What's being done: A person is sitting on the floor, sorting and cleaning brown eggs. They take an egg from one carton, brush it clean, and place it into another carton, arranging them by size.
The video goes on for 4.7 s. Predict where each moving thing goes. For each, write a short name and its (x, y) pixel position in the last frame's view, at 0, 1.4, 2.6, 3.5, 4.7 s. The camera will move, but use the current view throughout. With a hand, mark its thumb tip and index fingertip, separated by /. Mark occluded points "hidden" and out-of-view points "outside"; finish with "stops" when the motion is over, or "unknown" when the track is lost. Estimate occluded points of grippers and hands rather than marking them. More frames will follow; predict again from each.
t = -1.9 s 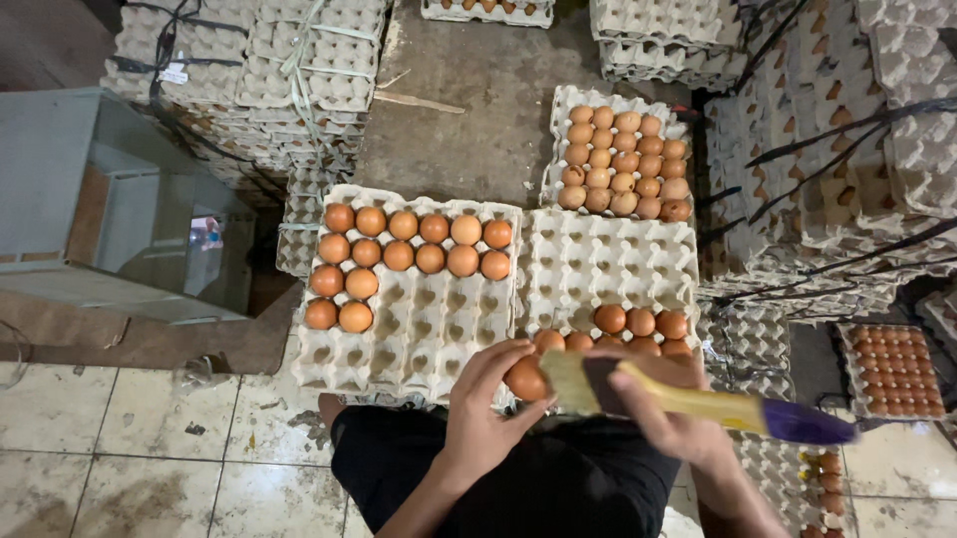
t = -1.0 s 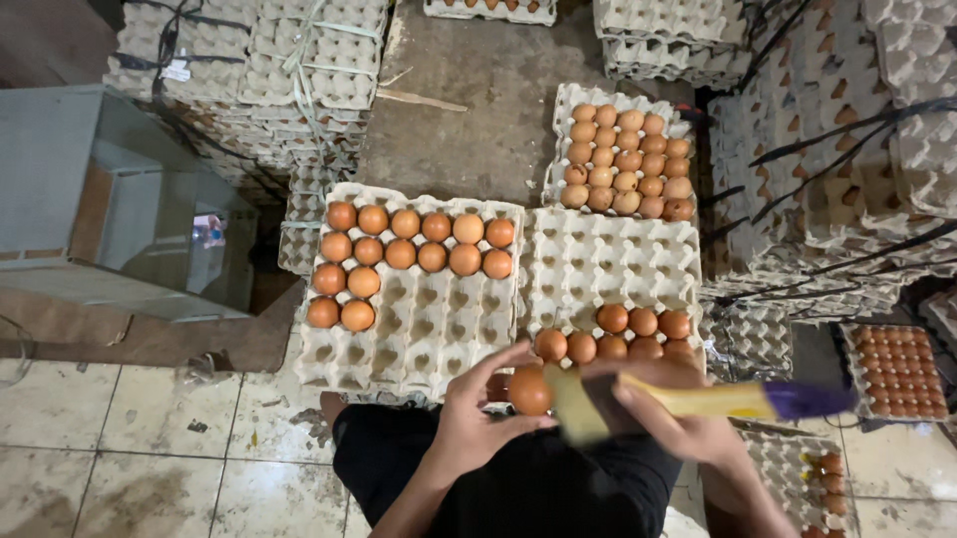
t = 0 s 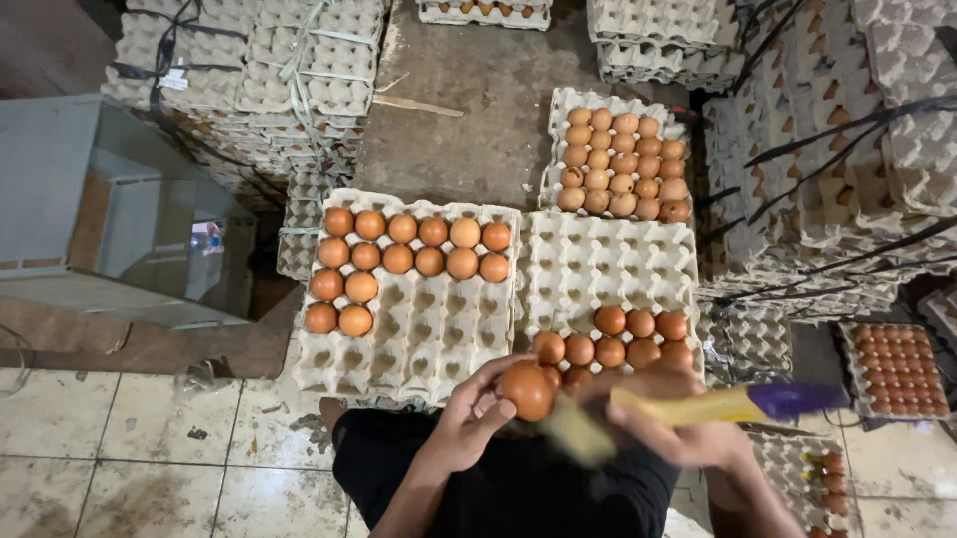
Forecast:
yellow brush with purple tip: (691, 409) (684, 431) (587, 320) (593, 318) (681, 382)
dark brown egg: (525, 389) (526, 394) hidden hidden (576, 318)
light brown egg: (354, 320) (354, 320) (354, 320) (353, 319) (511, 376)
left hand: (517, 415)/(529, 370) (531, 406)/(531, 379) (380, 329)/(349, 318) (376, 329)/(349, 318) (535, 416)/(517, 359)
right hand: (614, 418)/(581, 398) (608, 439)/(580, 430) (578, 345)/(597, 316) (573, 336)/(596, 321) (613, 379)/(599, 342)

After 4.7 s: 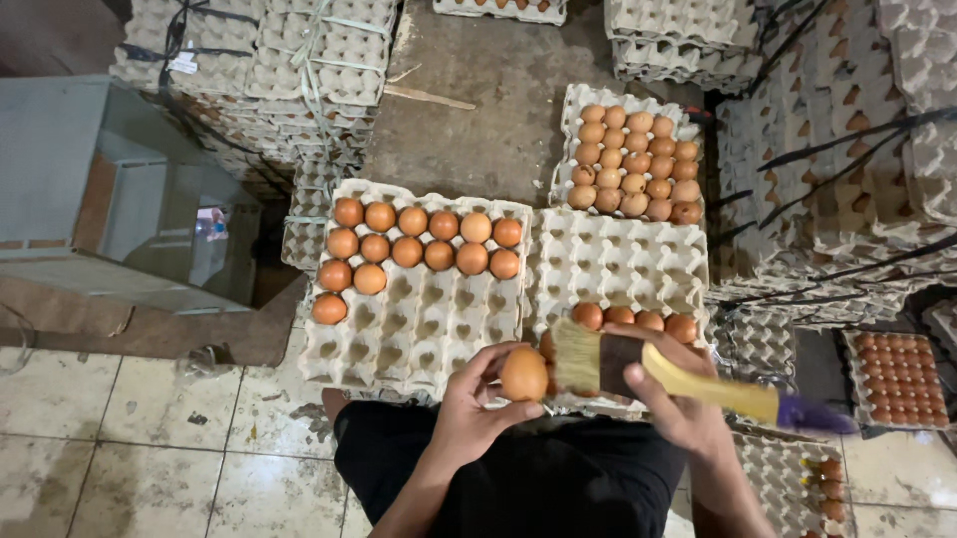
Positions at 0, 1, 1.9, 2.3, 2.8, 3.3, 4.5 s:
yellow brush with purple tip: (695, 386) (678, 421) (674, 408) (668, 415) (675, 428) (685, 417) (685, 403)
left hand: (545, 415)/(527, 357) (551, 407)/(531, 357) (552, 418)/(536, 366) (539, 417)/(537, 361) (523, 393)/(529, 354) (521, 396)/(533, 360) (541, 409)/(524, 361)
right hand: (626, 381)/(611, 342) (604, 418)/(582, 383) (599, 410)/(582, 377) (603, 419)/(588, 382) (599, 430)/(576, 389) (606, 424)/(583, 395) (616, 392)/(606, 357)

